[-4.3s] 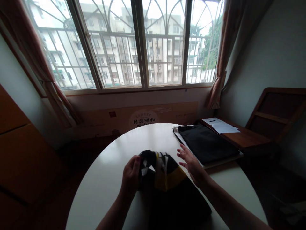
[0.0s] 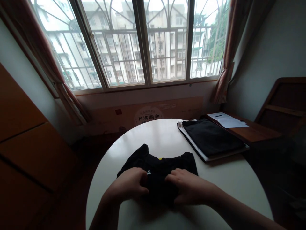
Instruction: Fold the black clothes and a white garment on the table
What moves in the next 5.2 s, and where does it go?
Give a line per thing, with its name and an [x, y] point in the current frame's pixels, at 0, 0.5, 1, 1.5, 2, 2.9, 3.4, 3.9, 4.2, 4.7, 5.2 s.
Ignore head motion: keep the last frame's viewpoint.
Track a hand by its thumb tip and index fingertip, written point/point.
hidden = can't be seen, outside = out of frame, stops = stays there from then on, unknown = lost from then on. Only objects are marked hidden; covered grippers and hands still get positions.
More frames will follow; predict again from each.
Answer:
black garment with yellow and white print: [159, 176] [158, 154] [145, 185] [149, 193] [158, 180] [163, 172] [143, 169] [128, 166] [121, 150] [120, 144] [119, 148]
right hand: [176, 205]/[169, 189] [193, 143]/[188, 141] [169, 200]/[165, 193] [174, 167]/[169, 166] [176, 169]/[166, 164] [196, 139]/[193, 133] [183, 154]/[178, 154] [184, 154]/[178, 154] [182, 155]/[176, 156] [178, 155]/[173, 157] [180, 156]/[174, 157]

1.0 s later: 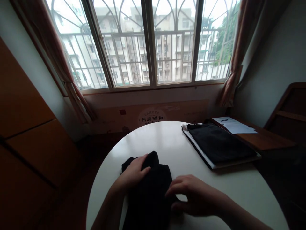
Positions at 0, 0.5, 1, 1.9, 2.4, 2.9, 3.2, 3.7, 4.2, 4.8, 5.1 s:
black garment with yellow and white print: [149, 190] [152, 198] [163, 187] [170, 178] [148, 174] [132, 168] [125, 151] [124, 145] [123, 149] [126, 152] [118, 151]
left hand: [148, 166]/[147, 154] [153, 195]/[159, 170] unknown
right hand: [174, 208]/[170, 200] [179, 172]/[173, 171] [181, 175]/[171, 168] [204, 144]/[200, 138] [189, 159]/[184, 159] [190, 159]/[184, 158] [188, 160]/[182, 160] [184, 160]/[179, 161] [186, 161]/[180, 162] [188, 158]/[182, 158] [186, 159]/[181, 159]

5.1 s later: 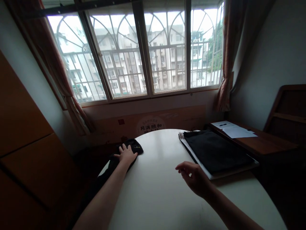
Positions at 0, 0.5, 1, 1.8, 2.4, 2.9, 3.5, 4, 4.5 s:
black garment with yellow and white print: [112, 166] [124, 162] [114, 166] [106, 181] stops
plain black trousers: [216, 151] [216, 151] [216, 151] [216, 151] [216, 151] [185, 181] [160, 199] [168, 200] [173, 207]
left hand: [138, 152]/[131, 147] [126, 143]/[126, 143] [139, 157]/[135, 150] [140, 153]/[136, 147] [169, 186]/[170, 170] [164, 175]/[162, 156] [150, 159]/[154, 155] [164, 183]/[165, 183] [159, 177]/[162, 173]
right hand: [181, 171]/[175, 172] [181, 172]/[175, 173] [179, 175]/[174, 176] [190, 162]/[184, 156] [203, 157]/[200, 154] [200, 160]/[193, 166] [190, 157]/[194, 147] [170, 203]/[167, 187] [200, 221]/[198, 214]

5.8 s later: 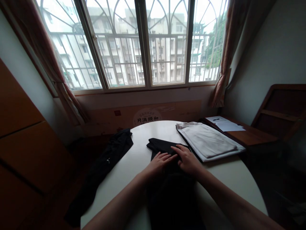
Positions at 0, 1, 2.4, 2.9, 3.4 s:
plain black trousers: [171, 182] [171, 181] [180, 175] [170, 151] [173, 166]
left hand: [166, 168]/[177, 156] [149, 148]/[152, 150] [154, 151]/[157, 151] [109, 133]/[113, 128] [142, 149]/[140, 137]
right hand: [182, 161]/[171, 148] [178, 156]/[171, 155] [202, 133]/[195, 137] [204, 142]/[208, 133] [195, 141]/[197, 144]

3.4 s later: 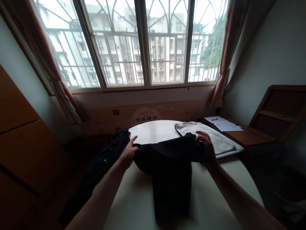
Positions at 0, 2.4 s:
plain black trousers: [172, 166] [172, 197]
right hand: [195, 141]/[197, 144] [222, 184]/[198, 175]

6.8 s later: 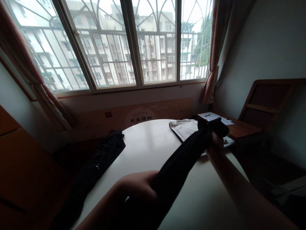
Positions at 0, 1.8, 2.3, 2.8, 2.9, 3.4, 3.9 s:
plain black trousers: [175, 171] hidden [103, 165] [106, 163] [107, 162] [92, 177] [92, 177]
right hand: [209, 124]/[210, 124] [175, 149]/[171, 149] [174, 149]/[170, 149] [171, 151]/[167, 152] [171, 152]/[167, 152] [183, 144]/[180, 137] [192, 143]/[192, 137]

